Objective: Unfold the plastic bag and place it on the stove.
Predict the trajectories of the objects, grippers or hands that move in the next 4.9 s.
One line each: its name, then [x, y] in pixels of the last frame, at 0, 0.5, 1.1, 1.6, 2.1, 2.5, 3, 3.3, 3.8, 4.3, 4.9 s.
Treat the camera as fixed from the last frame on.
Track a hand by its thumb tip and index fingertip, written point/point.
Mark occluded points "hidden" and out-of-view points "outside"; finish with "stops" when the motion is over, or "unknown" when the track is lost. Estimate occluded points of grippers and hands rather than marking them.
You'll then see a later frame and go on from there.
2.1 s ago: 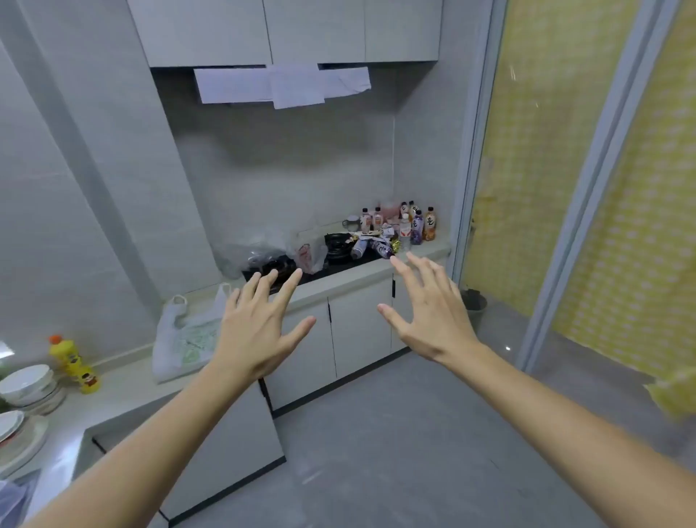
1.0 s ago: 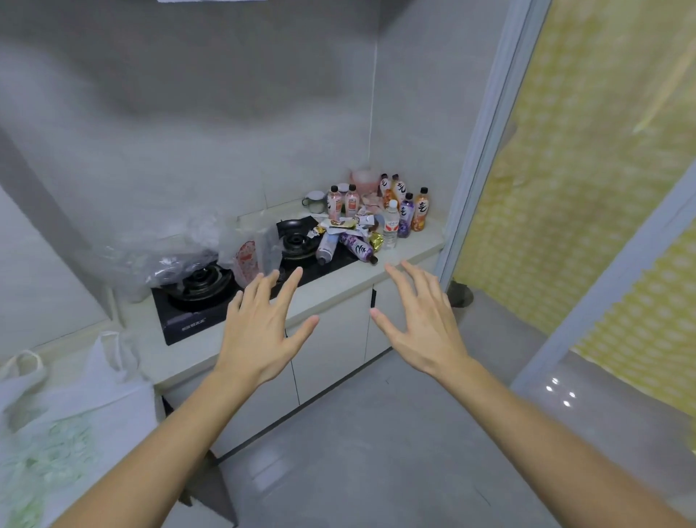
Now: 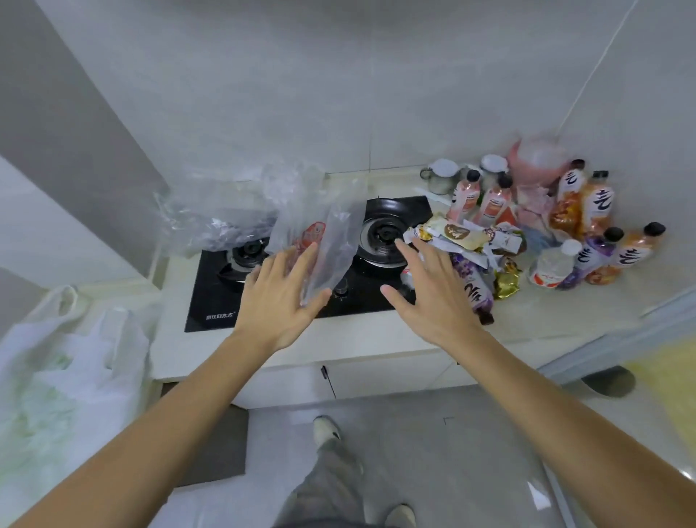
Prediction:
translucent plastic bag with red print: [321, 242] [321, 242] [321, 242] [314, 255] [309, 242] [328, 253] [341, 276] [335, 275] [324, 271] [320, 263] [314, 253]
left hand: [327, 287]/[310, 246] [309, 228]/[299, 203] [309, 202]/[301, 187] [308, 200]/[308, 182] [306, 191]/[288, 200] [298, 191]/[283, 184] [289, 212]/[292, 219] [287, 222]/[302, 219] [297, 235]/[306, 251] [296, 250]/[279, 255] [291, 272]/[260, 257]
right hand: [385, 284]/[402, 241] [350, 229]/[361, 201] [337, 208]/[346, 188] [356, 207]/[345, 195] [362, 193]/[352, 193] [363, 200]/[364, 194] [361, 205]/[363, 213] [349, 199]/[338, 205] [341, 204]/[338, 210] [349, 250]/[373, 241] [353, 257]/[380, 253]

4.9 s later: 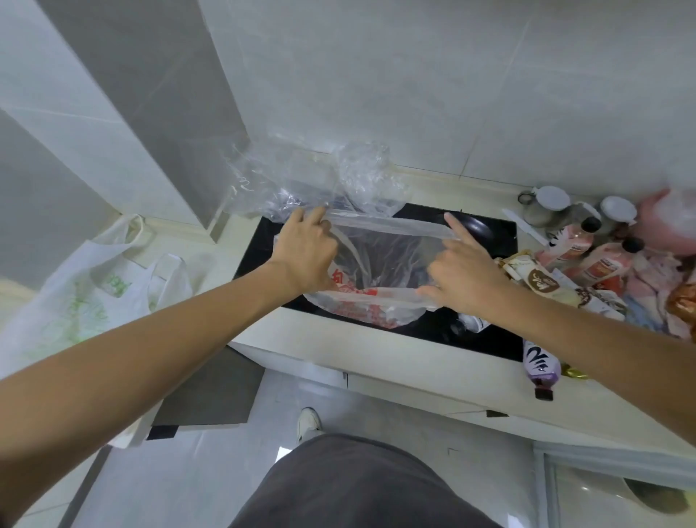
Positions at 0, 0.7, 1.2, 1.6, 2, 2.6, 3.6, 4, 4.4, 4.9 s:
translucent plastic bag with red print: [375, 272] [362, 272] [356, 280] [365, 282] [359, 296] [331, 298] [311, 309] [324, 308] [322, 299] [309, 311]
left hand: [344, 284]/[317, 257] [316, 301]/[321, 251] [307, 315]/[287, 270] [309, 296]/[323, 281] [287, 281]/[296, 275] [284, 317]/[274, 297] [250, 317]/[252, 291] [261, 324]/[252, 300] [267, 322]/[265, 280] [223, 328]/[259, 310]
right hand: [417, 288]/[449, 293] [442, 284]/[433, 283] [411, 307]/[404, 275] [427, 292]/[428, 294] [430, 306]/[431, 286] [394, 316]/[412, 311] [369, 331]/[400, 333] [373, 309]/[383, 308] [380, 317]/[380, 290] [372, 310]/[372, 313]

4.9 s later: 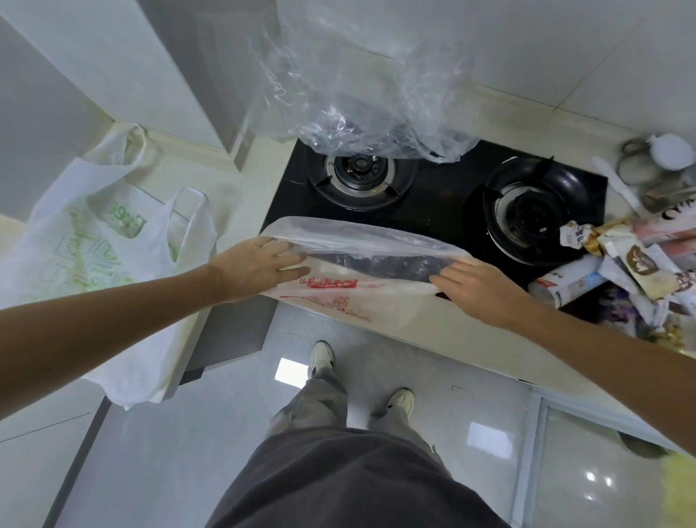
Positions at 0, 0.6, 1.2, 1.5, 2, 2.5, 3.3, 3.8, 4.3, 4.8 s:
translucent plastic bag with red print: [359, 270] [353, 278] [335, 254] [335, 254] [329, 261] [331, 253] [314, 252] [310, 254] [301, 247] [290, 236]
left hand: [261, 286]/[303, 267] [274, 271]/[270, 261] [263, 276]/[270, 227] [226, 273]/[272, 257] [241, 260]/[235, 236] [245, 254]/[222, 237] [203, 246]/[226, 247] [211, 270]/[246, 233] [217, 258]/[236, 204] [209, 238]/[230, 205]
right hand: [444, 281]/[439, 282] [392, 295]/[430, 313] [382, 295]/[378, 244] [379, 284]/[380, 282] [371, 266]/[364, 265] [343, 297]/[357, 256] [364, 278]/[332, 268] [335, 289]/[339, 256] [322, 287]/[313, 217] [313, 259]/[311, 225]

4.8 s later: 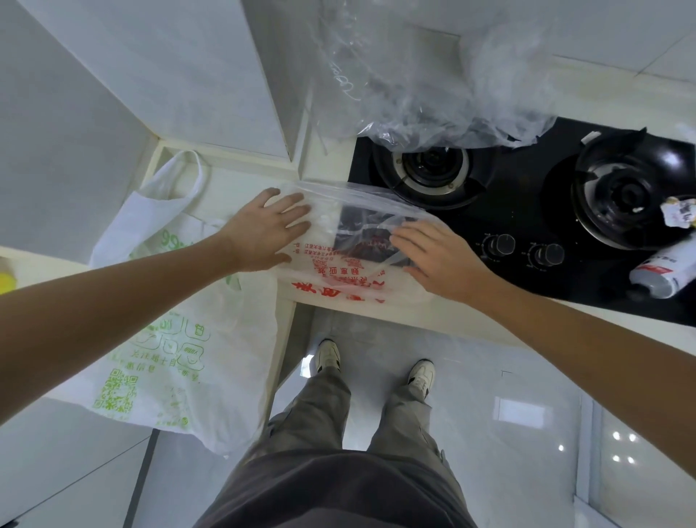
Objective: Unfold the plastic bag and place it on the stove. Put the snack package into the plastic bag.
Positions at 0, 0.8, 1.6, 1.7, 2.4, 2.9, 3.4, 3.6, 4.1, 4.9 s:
large pale yellow snack pouch: outside outside outside outside outside outside outside outside outside [359, 283]
white and gold nut packet: hidden outside outside outside hidden hidden outside outside outside [456, 261]
left hand: [291, 260]/[307, 221] [512, 288]/[509, 225] outside outside outside outside outside outside outside [370, 292]/[357, 277]
right hand: [404, 270]/[397, 233] [551, 314]/[580, 263] outside outside outside outside outside outside outside [456, 267]/[460, 245]

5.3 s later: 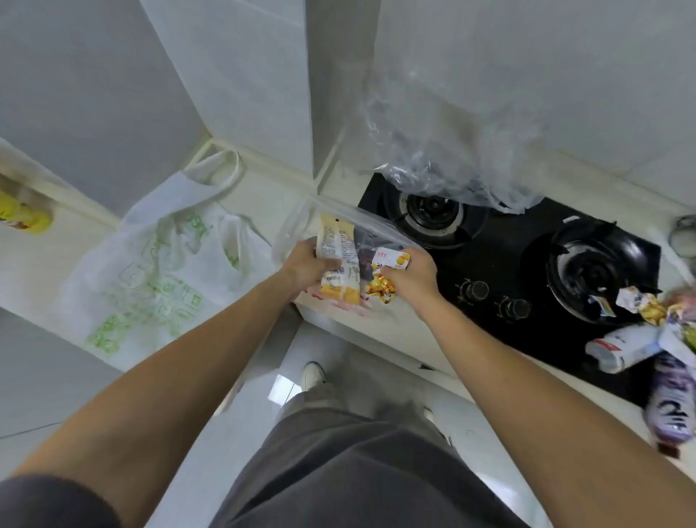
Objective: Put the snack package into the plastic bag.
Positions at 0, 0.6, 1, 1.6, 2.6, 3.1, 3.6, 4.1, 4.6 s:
white and gold nut packet: [641, 304] [641, 304] [641, 304] [631, 299] [641, 297] [559, 273] [376, 266] stops
small blue snack packet: [601, 307] [601, 307] [601, 307] [605, 305] [607, 311] [492, 289] [334, 253] [332, 246] [329, 239]
left hand: [339, 264]/[336, 252] [354, 260]/[350, 234] [474, 285]/[474, 254] [626, 312]/[620, 288] [627, 328]/[629, 310] [505, 308]/[511, 290] [339, 265]/[340, 250] [362, 253]/[368, 234] [523, 312]/[529, 288]
right hand: [385, 272]/[391, 263] [407, 273]/[409, 254] [522, 313]/[527, 294] [651, 314]/[656, 294] [665, 318]/[673, 299] [573, 294]/[587, 269] [377, 286]/[386, 263] [397, 273]/[407, 248] [576, 341]/[596, 327]

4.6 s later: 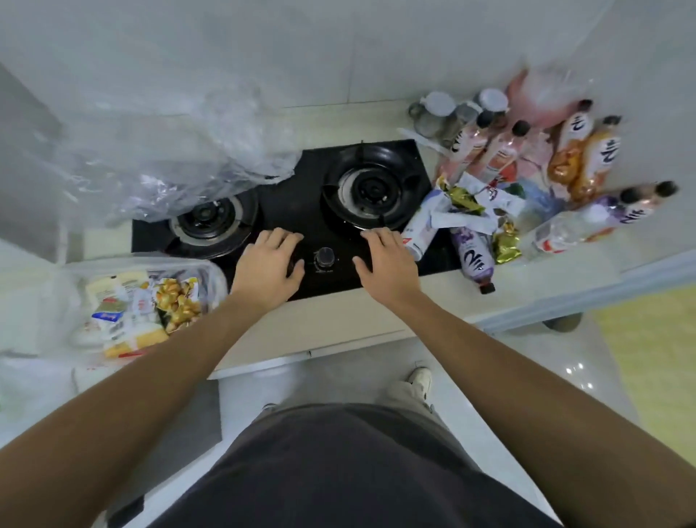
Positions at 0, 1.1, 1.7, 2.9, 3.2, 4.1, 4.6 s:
slim white snack sachet: [463, 221] [477, 225] [476, 212] [130, 311] [97, 304] [109, 310] [109, 310]
white snack sachet with red logo: [484, 193] [479, 186] [488, 173] [174, 286] [133, 294] [133, 307] [133, 307]
left hand: [299, 264]/[297, 241] [469, 231]/[464, 210] [476, 224]/[465, 208] [130, 332]/[111, 338] [99, 315]/[78, 328] [208, 281]/[194, 269] [424, 260]/[406, 238]
right hand: [357, 259]/[367, 237] [492, 204]/[494, 188] [506, 188]/[505, 178] [197, 292]/[194, 295] [153, 300]/[149, 306] [253, 268]/[252, 250] [476, 242]/[477, 214]

